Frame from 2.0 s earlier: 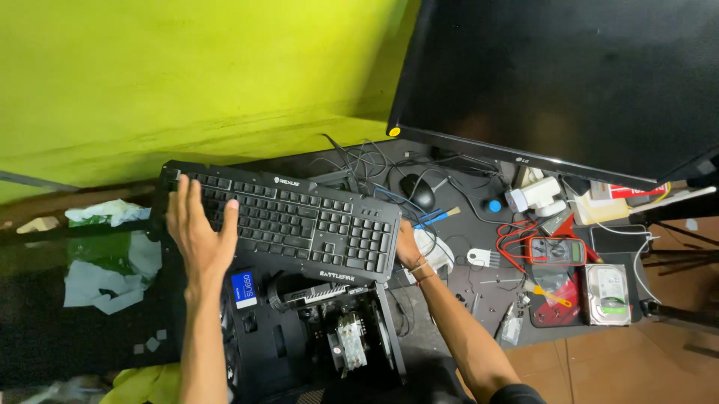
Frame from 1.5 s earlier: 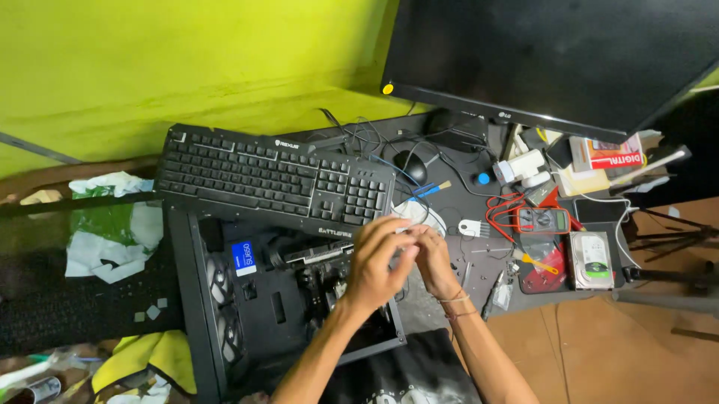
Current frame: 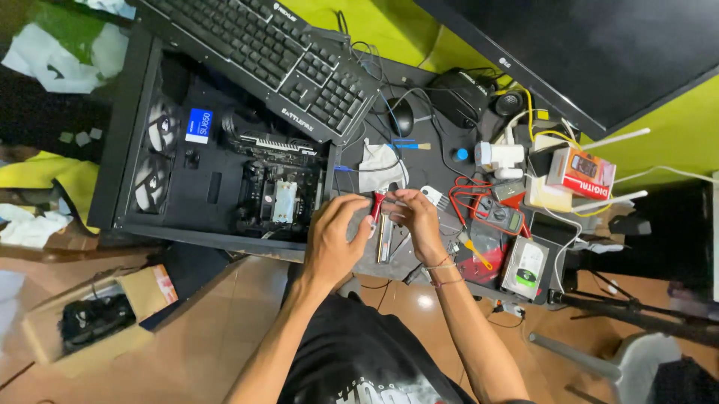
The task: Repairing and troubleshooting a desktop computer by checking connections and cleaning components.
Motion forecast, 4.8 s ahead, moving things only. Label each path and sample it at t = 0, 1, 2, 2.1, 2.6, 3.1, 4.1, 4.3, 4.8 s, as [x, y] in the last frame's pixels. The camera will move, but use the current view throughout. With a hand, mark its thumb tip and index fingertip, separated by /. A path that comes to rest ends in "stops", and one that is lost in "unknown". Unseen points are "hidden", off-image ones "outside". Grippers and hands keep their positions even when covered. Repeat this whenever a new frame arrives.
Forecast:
black power cable plug: hidden [356, 78] [352, 87] [351, 89] [351, 90] [351, 90] [358, 98] [362, 118] hidden
left hand: [366, 216]/[370, 203] [332, 25]/[323, 2] [329, 35]/[324, 12] [329, 35]/[324, 11] [329, 34]/[327, 14] [328, 31]/[327, 14] [330, 32]/[327, 14] [334, 31]/[331, 13] [374, 72]/[379, 64]
right hand: [406, 197]/[397, 194] [349, 82]/[350, 76] [345, 86]/[346, 91] [346, 89]/[344, 97] [344, 92]/[343, 96] [343, 91]/[343, 95] [360, 109]/[367, 105] [366, 123]/[370, 122] [387, 125]/[389, 121]

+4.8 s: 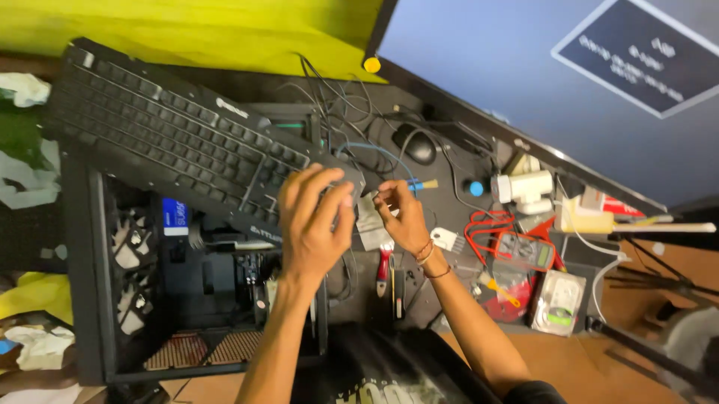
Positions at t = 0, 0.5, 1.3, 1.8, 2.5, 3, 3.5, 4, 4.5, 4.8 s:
red-handled paintbrush: [383, 267] [383, 267] [383, 267] [383, 267] [387, 256] [450, 318] [464, 374] [460, 368] [468, 354] [461, 359]
RAM stick: [399, 292] [396, 293] [392, 294] [384, 299] [372, 306] [388, 315] [397, 327] [401, 329] [401, 343] [406, 376]
left hand: [347, 195]/[351, 186] [409, 313]/[402, 309] [389, 360]/[384, 354] [411, 321]/[400, 322] [371, 332]/[368, 333] [380, 321]/[379, 323] [390, 336]/[390, 332] [392, 340]/[393, 339] [401, 344]/[408, 348] [409, 357]/[418, 363]
right hand: [380, 200]/[382, 192] [432, 283]/[429, 274] [391, 307]/[399, 306] [405, 327]/[416, 324] [378, 273]/[391, 276] [470, 338]/[467, 324] [507, 350]/[492, 365] [507, 354]/[485, 364] [527, 351]/[496, 350] [525, 355]/[492, 356]

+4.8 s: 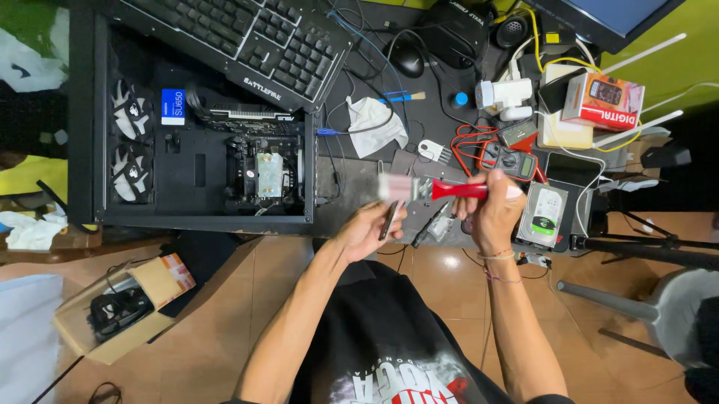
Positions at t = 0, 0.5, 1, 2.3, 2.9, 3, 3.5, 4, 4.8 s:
red-handled paintbrush: [440, 190] [445, 205] [453, 171] [351, 175] stops
RAM stick: [389, 219] [384, 193] [390, 195] [365, 206] [231, 161] [215, 153] [196, 138] [209, 149] [195, 158]
left hand: [392, 195]/[400, 204] [381, 188]/[386, 194] [384, 190]/[389, 192] [357, 208]/[357, 214] [223, 170]/[227, 175] [208, 159]/[213, 165] [180, 144]/[190, 143] [191, 151]/[201, 157] [173, 133]/[183, 134]
right hand: [499, 169]/[470, 181] [496, 173]/[471, 190] [497, 167]/[472, 174] [382, 207]/[382, 198] [347, 163]/[345, 156] [332, 150]/[329, 144] [274, 150]/[270, 144] [230, 151]/[225, 146] [207, 172]/[208, 167]

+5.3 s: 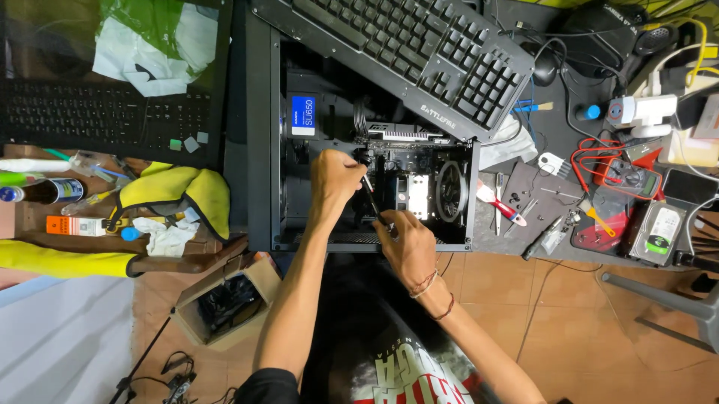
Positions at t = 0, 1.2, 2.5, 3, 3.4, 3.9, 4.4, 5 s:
left hand: [362, 171]/[363, 174] [372, 164]/[372, 163] [382, 170]/[377, 162] [383, 167]/[380, 161] [386, 164]/[378, 158] [387, 174]/[386, 173] stops
right hand: [376, 224]/[382, 220] [360, 227]/[370, 222] [356, 223]/[374, 218] [357, 225]/[376, 210] [357, 225]/[379, 206] [348, 250]/[375, 228] [384, 238]/[396, 226] [377, 228]/[381, 233]

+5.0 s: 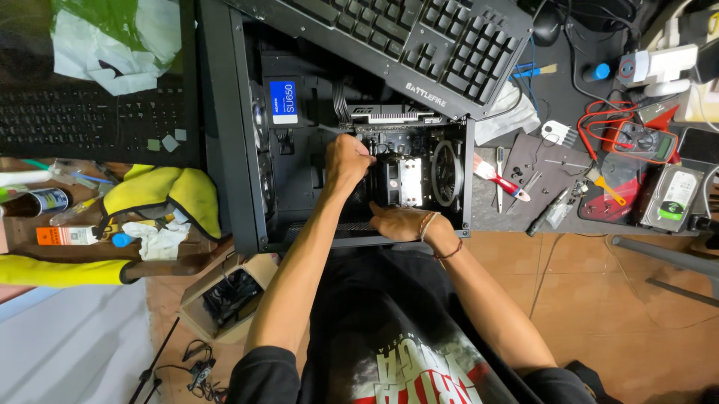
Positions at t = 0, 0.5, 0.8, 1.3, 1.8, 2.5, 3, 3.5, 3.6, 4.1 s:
left hand: [373, 158]/[370, 156] [368, 148]/[364, 160] [372, 149]/[367, 159] [373, 149]/[366, 159] [373, 153]/[366, 159] [372, 148]/[367, 163] [375, 148]/[368, 162] [377, 155]/[371, 172] [385, 158]/[380, 179] [473, 205]/[473, 193]
right hand: [363, 222]/[370, 225] [353, 218]/[371, 203] [355, 213]/[371, 204] [356, 217]/[372, 204] [354, 217]/[375, 202] [352, 214]/[376, 205] [359, 218]/[376, 206] [371, 212]/[370, 199] [390, 215]/[391, 195] [491, 202]/[490, 204]

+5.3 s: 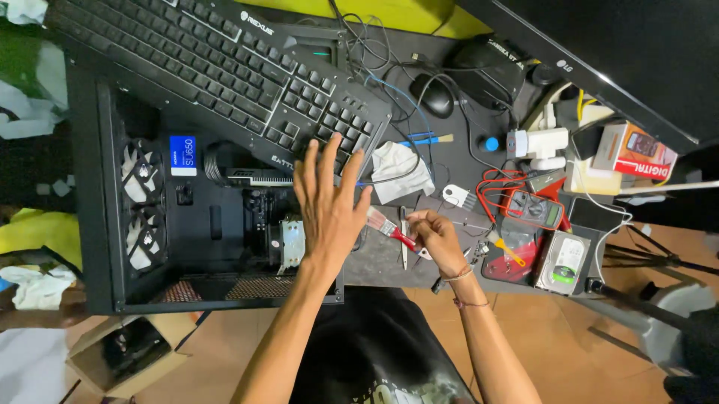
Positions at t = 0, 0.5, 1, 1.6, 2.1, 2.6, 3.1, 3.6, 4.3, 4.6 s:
black power cable plug: hidden hidden [360, 93] [361, 90] [359, 89] [356, 83] [356, 84] [356, 81] [351, 82] [350, 83]
left hand: [362, 186]/[358, 154] [346, 196]/[345, 162] [347, 139]/[336, 102] [338, 76]/[328, 56] [338, 82]/[337, 58] [341, 77]/[322, 14] [340, 80]/[319, 19] stops
right hand: [416, 224]/[407, 219] [406, 181]/[395, 177] [389, 92]/[383, 89] [361, 104]/[365, 90] [357, 99]/[357, 86] [356, 94]/[356, 82] [350, 97]/[351, 84] [355, 89]/[354, 86] stops

